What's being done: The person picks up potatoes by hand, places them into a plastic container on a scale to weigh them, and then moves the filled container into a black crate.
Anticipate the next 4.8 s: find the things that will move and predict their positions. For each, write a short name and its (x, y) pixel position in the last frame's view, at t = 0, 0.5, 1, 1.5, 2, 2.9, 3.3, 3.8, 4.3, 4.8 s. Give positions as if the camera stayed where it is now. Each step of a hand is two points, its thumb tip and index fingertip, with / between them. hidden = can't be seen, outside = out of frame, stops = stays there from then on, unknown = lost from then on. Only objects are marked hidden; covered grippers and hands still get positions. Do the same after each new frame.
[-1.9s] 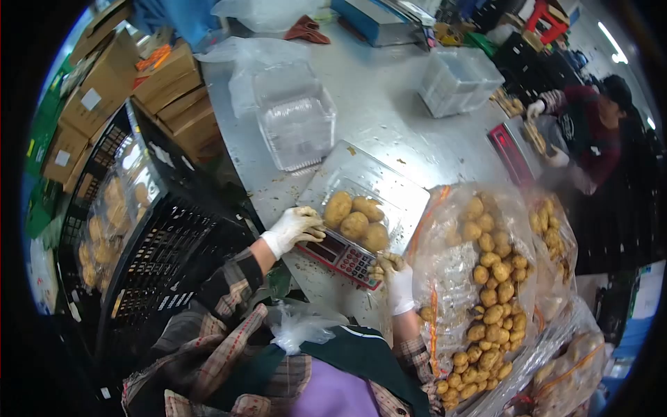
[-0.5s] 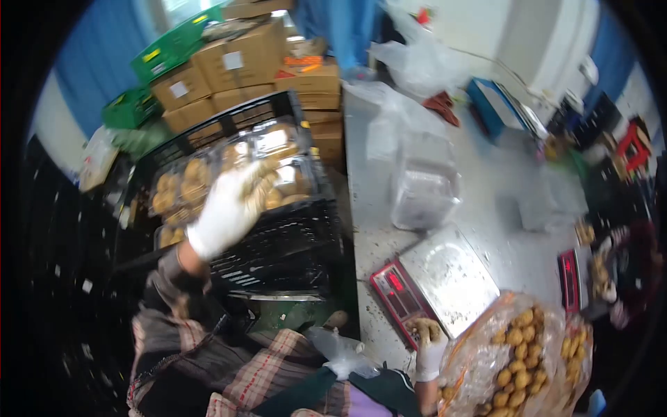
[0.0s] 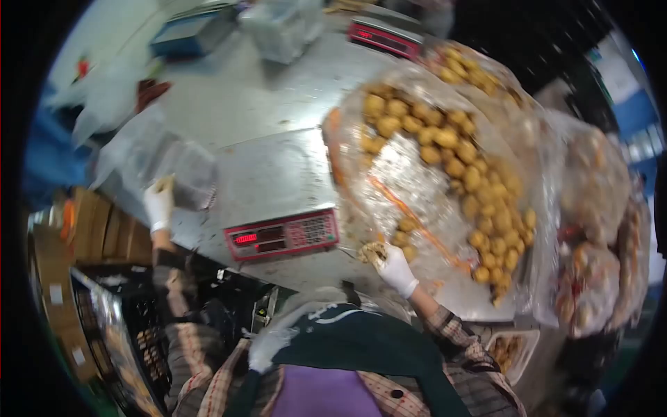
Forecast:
handful of small potatoes: (403, 239) (403, 239) (414, 223) (450, 232) (533, 359) hidden hidden hidden hidden hidden
round yellow potato: hidden hidden hidden hidden hidden (409, 159) (393, 186) (225, 187) (239, 184) (242, 182)
oval yellow potato: hidden hidden hidden hidden hidden (434, 158) (433, 195) (277, 180) stops
large potato with a hole: hidden hidden hidden hidden hidden (471, 150) (471, 150) (471, 150) (449, 155) (412, 165)
left hand: (168, 180)/(167, 178) (147, 175)/(148, 171) (257, 218)/(258, 211) (391, 194)/(399, 186) (359, 113)/(356, 114) (435, 155)/(433, 138) (405, 154)/(426, 170) (247, 165)/(247, 159) (283, 194)/(270, 167) (257, 186)/(245, 170)
right hand: (367, 254)/(364, 254) (431, 269)/(431, 266) (397, 236)/(405, 222) (461, 223)/(455, 218) (540, 365)/(532, 356) (456, 145)/(450, 139) (459, 176)/(446, 167) (300, 173)/(298, 149) (465, 172)/(470, 172) (420, 164)/(411, 152)

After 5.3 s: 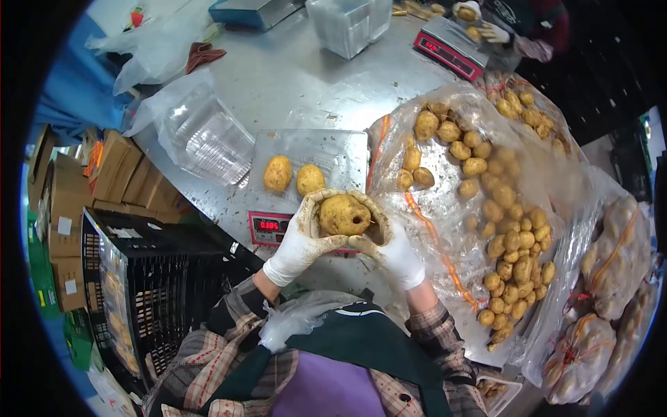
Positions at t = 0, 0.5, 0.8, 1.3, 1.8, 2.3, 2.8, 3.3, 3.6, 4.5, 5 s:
large potato with a hole: (344, 216) (518, 367) hidden hidden hidden hidden hidden hidden hidden hidden hidden
large round potato: hidden (522, 271) (522, 271) (508, 291) (477, 244) stops
small oval potato: hidden hidden (490, 318) (490, 318) (505, 292) (490, 305) (366, 185) (303, 166) stops
small brownish potato: hidden hidden hidden hidden hidden hidden hidden hidden hidden (468, 188) (477, 220)
left hand: (348, 239)/(339, 192) (301, 172)/(299, 152) (301, 178)/(302, 161) (298, 176)/(297, 161) unknown
right hand: (351, 239)/(357, 201) (519, 369)/(518, 358) (519, 321)/(523, 319) (512, 293)/(515, 289) (507, 292)/(511, 289) (499, 312)/(499, 299) (362, 192)/(369, 170) (335, 152)/(336, 139) (412, 191)/(411, 183) (463, 190)/(464, 186) (465, 218)/(470, 212)

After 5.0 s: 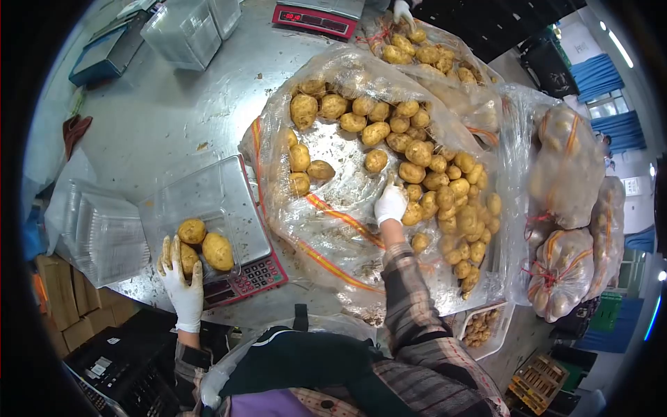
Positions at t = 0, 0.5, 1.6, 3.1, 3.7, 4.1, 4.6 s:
clear plastic clamshell container: (199, 243) (199, 243) (199, 243) (196, 243) hidden outside hidden
small brownish potato: (397, 188) (327, 210) (195, 249) (195, 249) hidden hidden hidden
left hand: (195, 266)/(177, 239) (195, 267)/(175, 243) (162, 279)/(152, 262) (139, 224)/(143, 216) unknown
right hand: (382, 192)/(387, 184) (334, 200)/(315, 199) (187, 243)/(176, 209) (262, 263)/(260, 251) (204, 332)/(195, 313) (225, 308)/(222, 298) (235, 321)/(228, 312)

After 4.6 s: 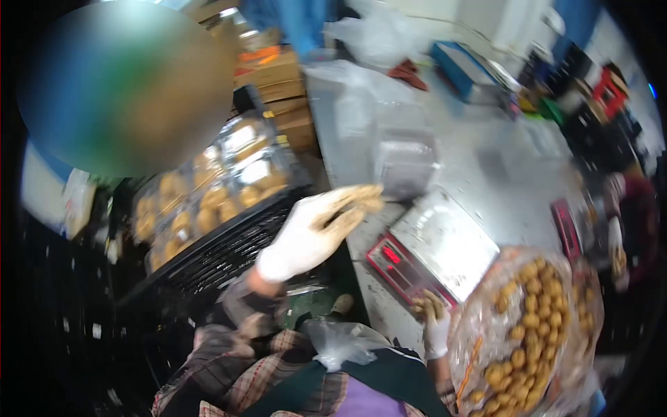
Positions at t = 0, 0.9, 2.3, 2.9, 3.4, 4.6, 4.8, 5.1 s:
clear plastic clamshell container: hidden (439, 133) (448, 243) stops
large round potato: (494, 373) (494, 373) (452, 349) (453, 349) (453, 355) (457, 354) (456, 352) (450, 348)
left hand: (353, 204)/(366, 182) (421, 154)/(422, 152) (473, 378)/(494, 361) (468, 381)/(494, 369) (473, 386)/(490, 372) (491, 374)/(491, 374) (490, 374)/(490, 375) (486, 370)/(485, 372)
right hand: (428, 302)/(425, 293) (466, 394)/(471, 394) (474, 378)/(484, 365) (471, 376)/(478, 365) (473, 380)/(483, 370) outside outside outside

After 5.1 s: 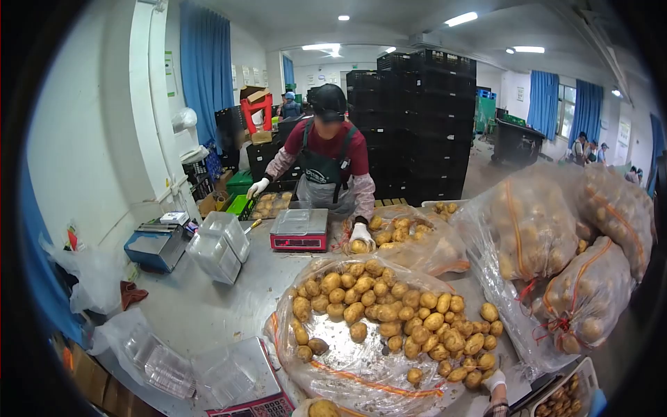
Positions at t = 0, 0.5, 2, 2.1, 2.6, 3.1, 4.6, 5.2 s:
large round potato: (323, 410) (320, 416) outside outside outside (303, 412) (316, 416) outside
large dirty potato: (474, 382) (451, 370) (304, 395) (305, 395) (299, 391) (481, 402) hidden hidden
large oval yellow potato: hidden hidden hidden hidden hidden (449, 341) (432, 340) (275, 396)
left hand: (327, 400)/(338, 397) (319, 408)/(333, 408) (292, 409)/(294, 394) (291, 407)/(293, 392) (298, 405)/(294, 385) (302, 391)/(313, 387) (310, 397)/(323, 401) (269, 413)/(284, 415)
right hand: (479, 381)/(489, 373) (447, 374)/(455, 358) (316, 385)/(316, 381) (320, 384)/(318, 380) (319, 384)/(312, 375) (495, 402)/(486, 396) (449, 328)/(427, 321) (262, 404)/(264, 385)

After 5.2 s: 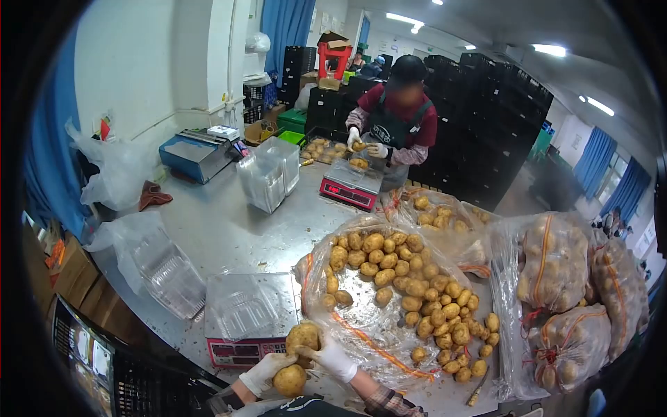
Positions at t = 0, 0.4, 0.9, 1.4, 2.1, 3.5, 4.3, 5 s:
clear plastic clamshell container: (244, 311) (244, 311) (244, 311) (244, 311) (272, 312) stops
large round potato: (290, 379) (256, 346) (235, 308) (233, 313) (261, 313) stops
large oval yellow potato: (303, 340) (280, 311) (266, 314) (286, 324) stops
medium round potato: hidden hidden hidden hidden hidden (331, 294) (317, 351) (284, 303)
left hand: (295, 357)/(306, 362) (249, 322)/(260, 326) (251, 312)/(244, 300) (182, 313)/(183, 308) (268, 317)/(261, 299) (271, 318)/(265, 296) (304, 349)/(309, 334) (270, 319)/(258, 299)
right hand: (297, 347)/(302, 326) (268, 316)/(284, 290) (261, 320)/(258, 300) (330, 323)/(327, 326) (347, 324)/(346, 324) (344, 287)/(330, 283) (329, 335)/(311, 340) (282, 310)/(286, 292)

